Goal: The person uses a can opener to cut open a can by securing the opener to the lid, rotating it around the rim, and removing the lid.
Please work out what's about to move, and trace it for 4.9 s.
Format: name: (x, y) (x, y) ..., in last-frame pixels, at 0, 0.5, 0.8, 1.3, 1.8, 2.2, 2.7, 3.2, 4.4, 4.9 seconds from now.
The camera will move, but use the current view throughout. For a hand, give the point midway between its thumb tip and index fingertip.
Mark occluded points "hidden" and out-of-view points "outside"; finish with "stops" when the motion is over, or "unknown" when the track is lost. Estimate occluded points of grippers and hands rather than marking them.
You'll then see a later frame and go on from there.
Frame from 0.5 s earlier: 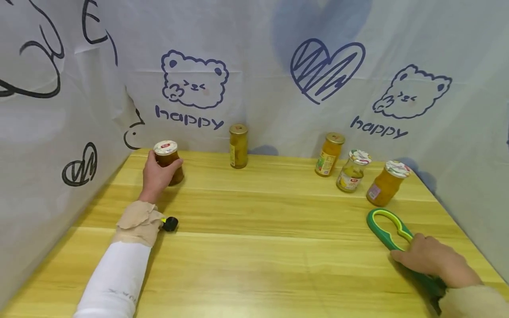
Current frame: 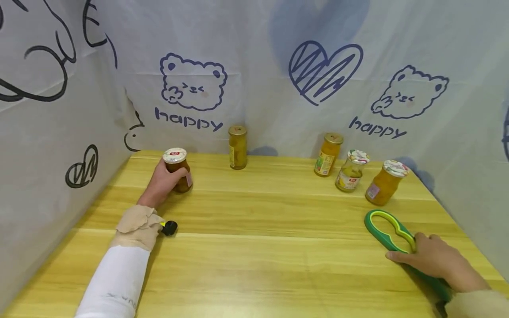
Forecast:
glass jar of dark amber fruit: (180, 174) (181, 180) (178, 185) (173, 193) (170, 202) (167, 207) (166, 212) (166, 216) (168, 220) (172, 223)
white jar lid with red logo: (175, 155) (175, 162) (172, 165) (167, 173) (162, 181) (160, 187) (159, 191) (160, 196) (162, 198) (163, 203)
green and yellow jar opener: (403, 245) (396, 238) (380, 227) (357, 232) (335, 230) (313, 213) (284, 200) (262, 193) (209, 187) (184, 190)
left hand: (185, 162) (190, 168) (187, 172) (185, 180) (182, 188) (181, 194) (180, 198) (180, 202) (182, 204) (187, 206)
right hand: (394, 247) (389, 235) (372, 225) (349, 232) (328, 229) (308, 214) (282, 205) (262, 201) (214, 196) (193, 200)

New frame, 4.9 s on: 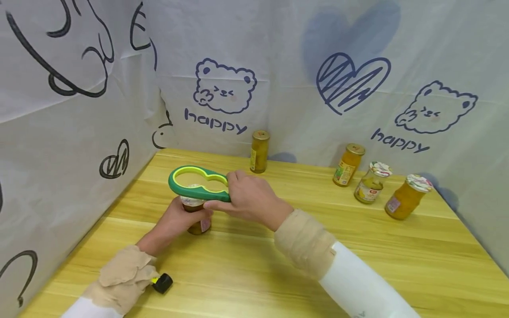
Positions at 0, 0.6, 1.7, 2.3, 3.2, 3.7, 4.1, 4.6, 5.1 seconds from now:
green and yellow jar opener: (213, 186) (198, 193) stops
right hand: (221, 197) (208, 201) (211, 191) (210, 200) (211, 195) stops

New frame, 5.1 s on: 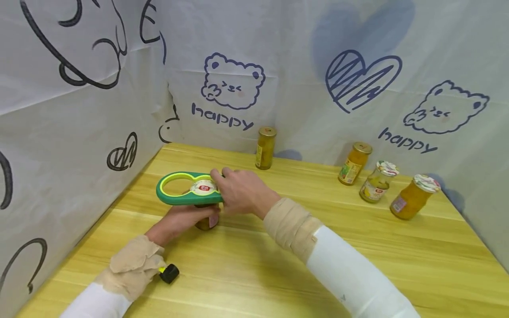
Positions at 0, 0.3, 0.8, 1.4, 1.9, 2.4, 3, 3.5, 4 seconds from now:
white jar lid with red logo: (204, 188) (203, 188) (203, 188) (202, 189) (203, 191) (203, 190) (205, 185) (222, 179) (237, 185)
green and yellow jar opener: (202, 189) (202, 189) (201, 191) (200, 191) (201, 193) (201, 193) (203, 188) (219, 181) (241, 182)
right hand: (217, 191) (218, 189) (217, 185) (214, 182) (215, 183) (214, 182) (220, 176) (232, 179) (245, 200)

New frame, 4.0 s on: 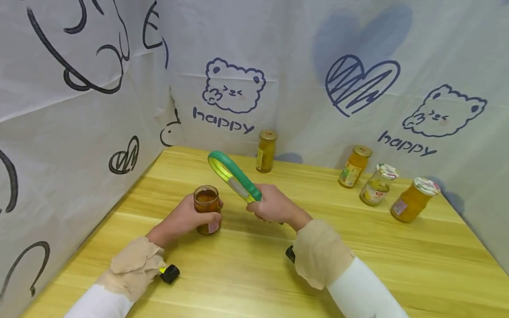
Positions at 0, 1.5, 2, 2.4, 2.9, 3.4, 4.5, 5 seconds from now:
glass jar of dark amber fruit: (208, 211) (216, 206) (224, 194) stops
white jar lid with red logo: (238, 187) (260, 192) (263, 188) (262, 187) (260, 187) (256, 188) stops
green and yellow jar opener: (242, 185) (263, 195) stops
left hand: (222, 208) (221, 189) (212, 171) (228, 173) (252, 185) (259, 188) (264, 195) (264, 195)
right hand: (246, 202) (250, 208) (253, 205) (250, 206) (251, 208) (250, 214) (254, 217) (258, 218)

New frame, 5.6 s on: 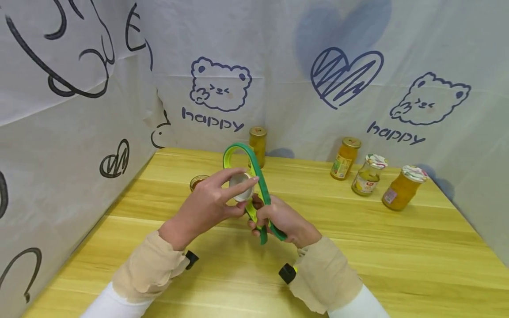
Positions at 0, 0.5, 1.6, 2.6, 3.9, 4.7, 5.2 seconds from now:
white jar lid with red logo: (241, 186) (231, 188) (227, 241) (214, 242) (204, 234) stops
green and yellow jar opener: (254, 189) (259, 187) (271, 181) (271, 182) (283, 177) (299, 169) (305, 167)
left hand: (250, 190) (241, 192) (226, 246) (212, 238) (251, 210) (256, 156) (257, 151)
right hand: (248, 210) (251, 204) (261, 196) (262, 197) (271, 190) (285, 182) (291, 181)

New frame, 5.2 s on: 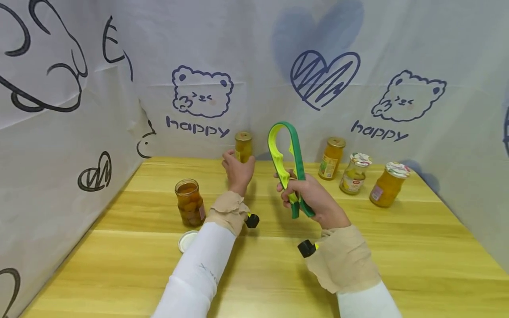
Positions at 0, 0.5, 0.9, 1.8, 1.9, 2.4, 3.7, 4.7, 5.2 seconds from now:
green and yellow jar opener: (289, 169) (292, 170) (293, 171) (294, 174) (294, 173) (291, 174) (287, 176) (282, 179) (271, 179)
slim yellow fruit jar with gold lid: (244, 150) (244, 149) (244, 150) (244, 152) (244, 154) (244, 162) (242, 180) (247, 192) (252, 195)
left hand: (243, 155) (245, 147) (248, 148) (245, 147) (246, 149) (247, 154) (247, 172) (252, 183) (258, 186)
right hand: (276, 184) (279, 184) (280, 184) (281, 186) (281, 186) (278, 187) (275, 190) (276, 195) (268, 196)

